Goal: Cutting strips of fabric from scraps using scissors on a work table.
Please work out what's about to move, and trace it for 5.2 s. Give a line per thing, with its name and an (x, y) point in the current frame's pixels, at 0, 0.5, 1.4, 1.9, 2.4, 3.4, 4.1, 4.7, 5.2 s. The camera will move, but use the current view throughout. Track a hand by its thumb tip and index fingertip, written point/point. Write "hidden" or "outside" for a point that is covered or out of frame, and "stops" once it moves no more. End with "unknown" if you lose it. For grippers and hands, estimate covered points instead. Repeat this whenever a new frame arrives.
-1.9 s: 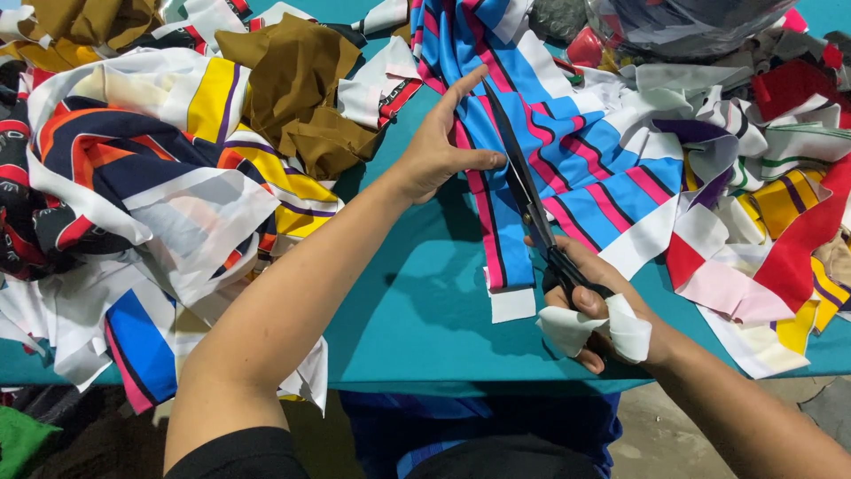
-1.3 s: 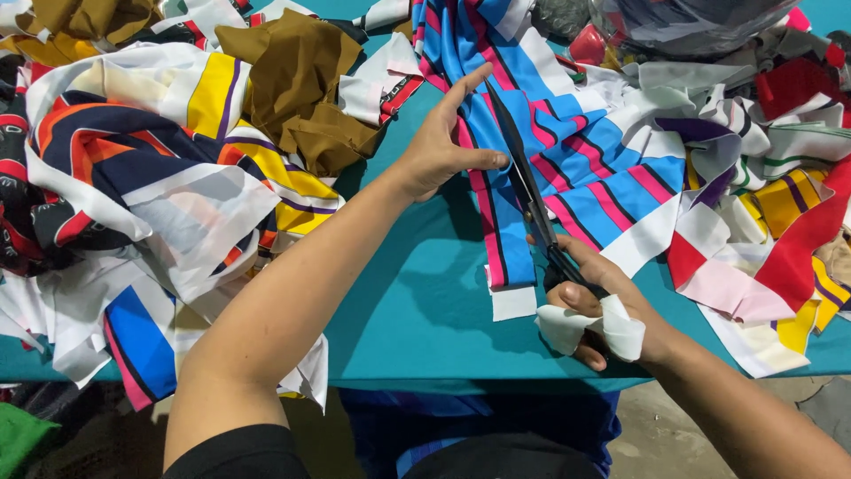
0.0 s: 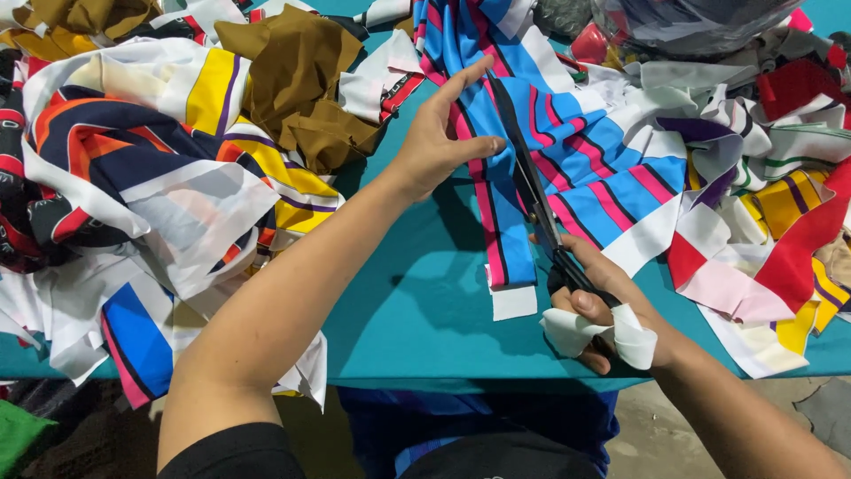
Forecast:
black scissors with cloth-wrapped handle: (544, 217) (544, 216) (547, 216) (694, 151) (607, 81) (577, 90) (594, 89) (590, 96) (616, 85)
blue and pink striped fabric: (545, 141) (544, 142) (537, 145) (528, 146) (512, 125) (518, 134) (510, 161) (517, 171) (514, 173)
left hand: (502, 140)/(491, 63) (503, 145)/(491, 64) (465, 96)/(477, 61) (484, 113)/(470, 66) (551, 224)/(586, 185) (528, 228)/(528, 192) (468, 137)/(465, 83) (489, 110)/(490, 44) (497, 80)/(471, 53)
right hand: (576, 295)/(531, 243) (578, 294)/(530, 238) (559, 303)/(560, 227) (662, 279)/(692, 169) (587, 164)/(582, 86) (574, 176)/(608, 91) (566, 176)/(609, 93) (567, 181)/(603, 104) (575, 165)/(625, 89)

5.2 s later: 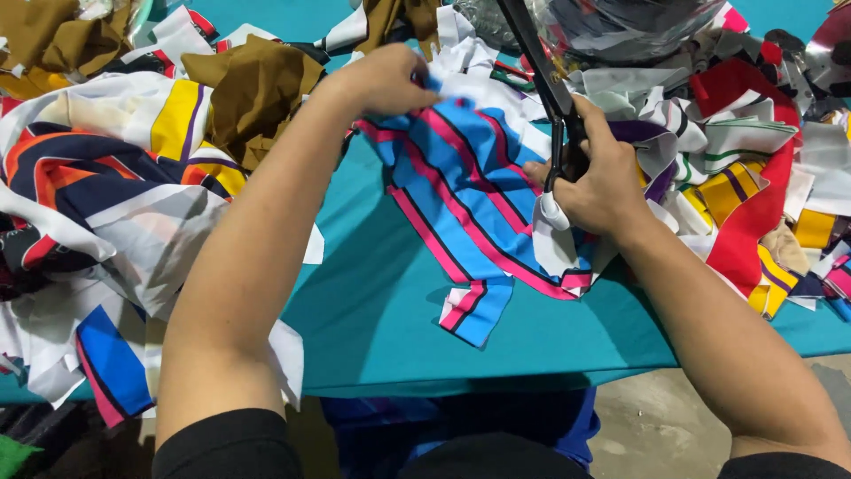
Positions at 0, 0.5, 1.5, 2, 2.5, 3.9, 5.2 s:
black scissors with cloth-wrapped handle: (553, 93) (572, 81) (521, 113) (523, 104) (526, 101) (505, 116) (504, 104)
blue and pink striped fabric: (472, 180) (459, 149) (452, 141) (446, 142) (443, 140) (447, 146) (442, 155)
right hand: (524, 169)/(564, 96) (534, 163)/(578, 83) (508, 202)/(532, 119) (506, 188)/(534, 110) (511, 182)/(540, 107) (502, 191)/(525, 120) (501, 182)/(525, 108)

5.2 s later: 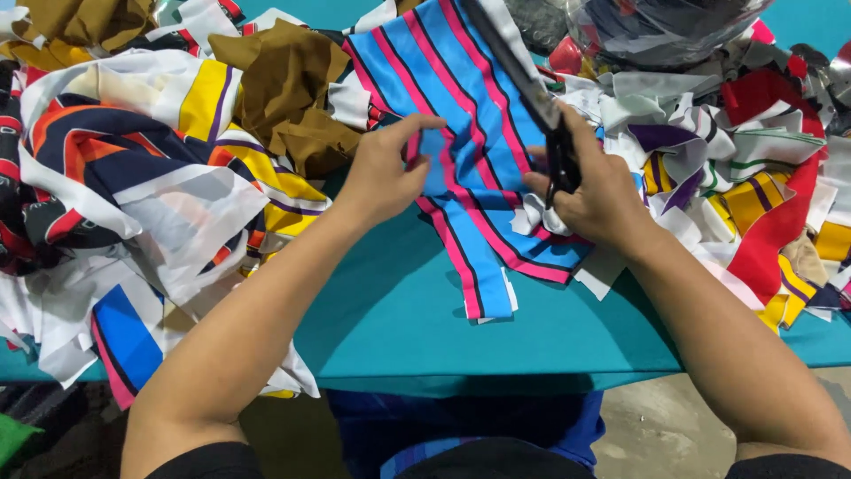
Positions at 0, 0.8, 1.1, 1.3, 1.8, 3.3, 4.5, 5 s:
black scissors with cloth-wrapped handle: (539, 101) (619, 82) (622, 80) (589, 89) (579, 103) (586, 88) (601, 123) (554, 258)
blue and pink striped fabric: (472, 149) (501, 158) (502, 150) (505, 153) (494, 147) (502, 143) (498, 149) (506, 151)
left hand: (424, 162)/(445, 122) (450, 57)/(461, 45) (462, 63)/(467, 57) (467, 142)/(457, 139) (473, 234)/(474, 234) (457, 156)/(494, 135) (458, 163)/(474, 120) (455, 159)/(468, 118)
right hand: (529, 179)/(560, 106) (575, 159)/(638, 84) (574, 161)/(639, 82) (568, 178)/(607, 93) (563, 173)/(598, 103) (565, 166)/(608, 97) (571, 187)/(578, 133) (614, 327)/(556, 275)

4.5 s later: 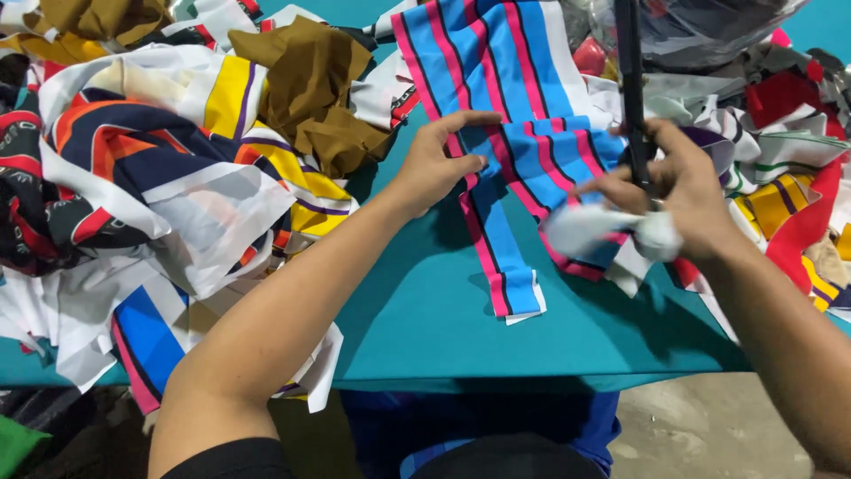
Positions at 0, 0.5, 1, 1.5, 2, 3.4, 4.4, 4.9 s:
black scissors with cloth-wrapped handle: (634, 120) (588, 256) (576, 274) (557, 246) (542, 210) (530, 213) stops
left hand: (483, 160)/(501, 117) (480, 156)/(494, 114) (484, 156)/(493, 108) (493, 161)/(493, 99) (488, 155)/(480, 86) (496, 153)/(466, 76) (497, 158)/(467, 77) (501, 166)/(470, 77)
right hand: (603, 184)/(608, 129) (655, 325)/(586, 273) (652, 347)/(569, 278) (630, 319)/(543, 252) (626, 274)/(540, 213) (583, 279)/(516, 230) (565, 292)/(513, 227) (575, 288)/(515, 223)

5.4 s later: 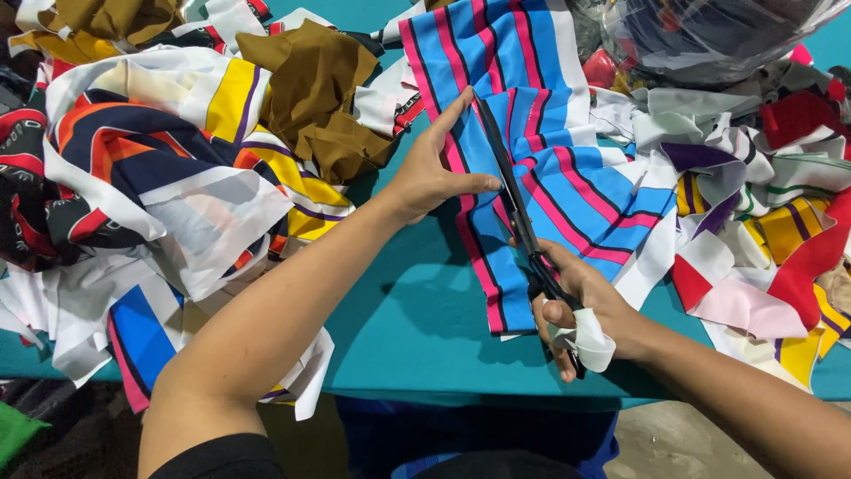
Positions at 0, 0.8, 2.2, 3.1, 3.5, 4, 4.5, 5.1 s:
left hand: (497, 181)/(471, 90) (474, 133)/(465, 81) (497, 168)/(466, 88) (504, 178)/(468, 93) (504, 184)/(467, 93) (504, 189)/(467, 94) (506, 186)/(469, 92) (482, 150)/(466, 82)
right hand: (548, 312)/(510, 238) (560, 314)/(510, 238) (571, 303)/(517, 243) (563, 293)/(521, 243) (549, 289)/(518, 240) (556, 292)/(525, 245) (542, 293)/(521, 245) (554, 290)/(522, 242)

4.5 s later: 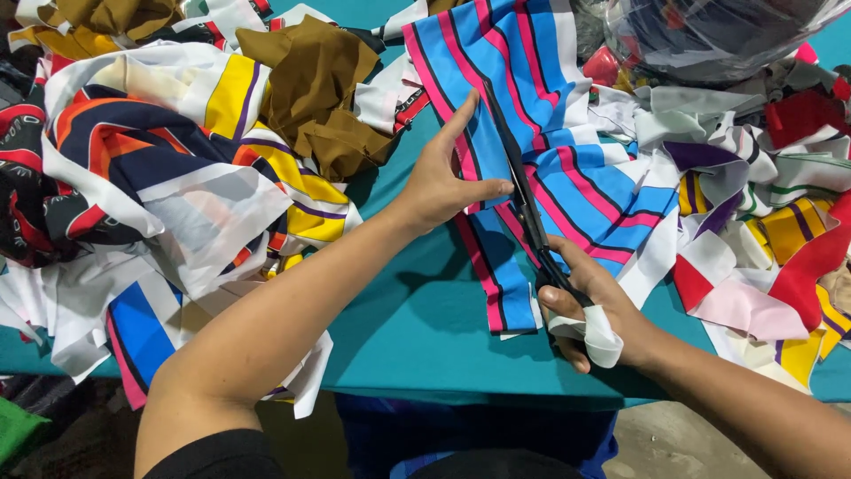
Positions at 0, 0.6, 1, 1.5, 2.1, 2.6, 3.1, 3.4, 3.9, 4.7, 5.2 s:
left hand: (508, 184)/(471, 89) (483, 147)/(468, 79) (491, 157)/(468, 75) (499, 162)/(466, 76) (484, 139)/(466, 78) (497, 155)/(467, 73) (498, 159)/(468, 74) (479, 131)/(464, 76) (496, 154)/(469, 71) (503, 168)/(471, 72) (499, 162)/(470, 74)

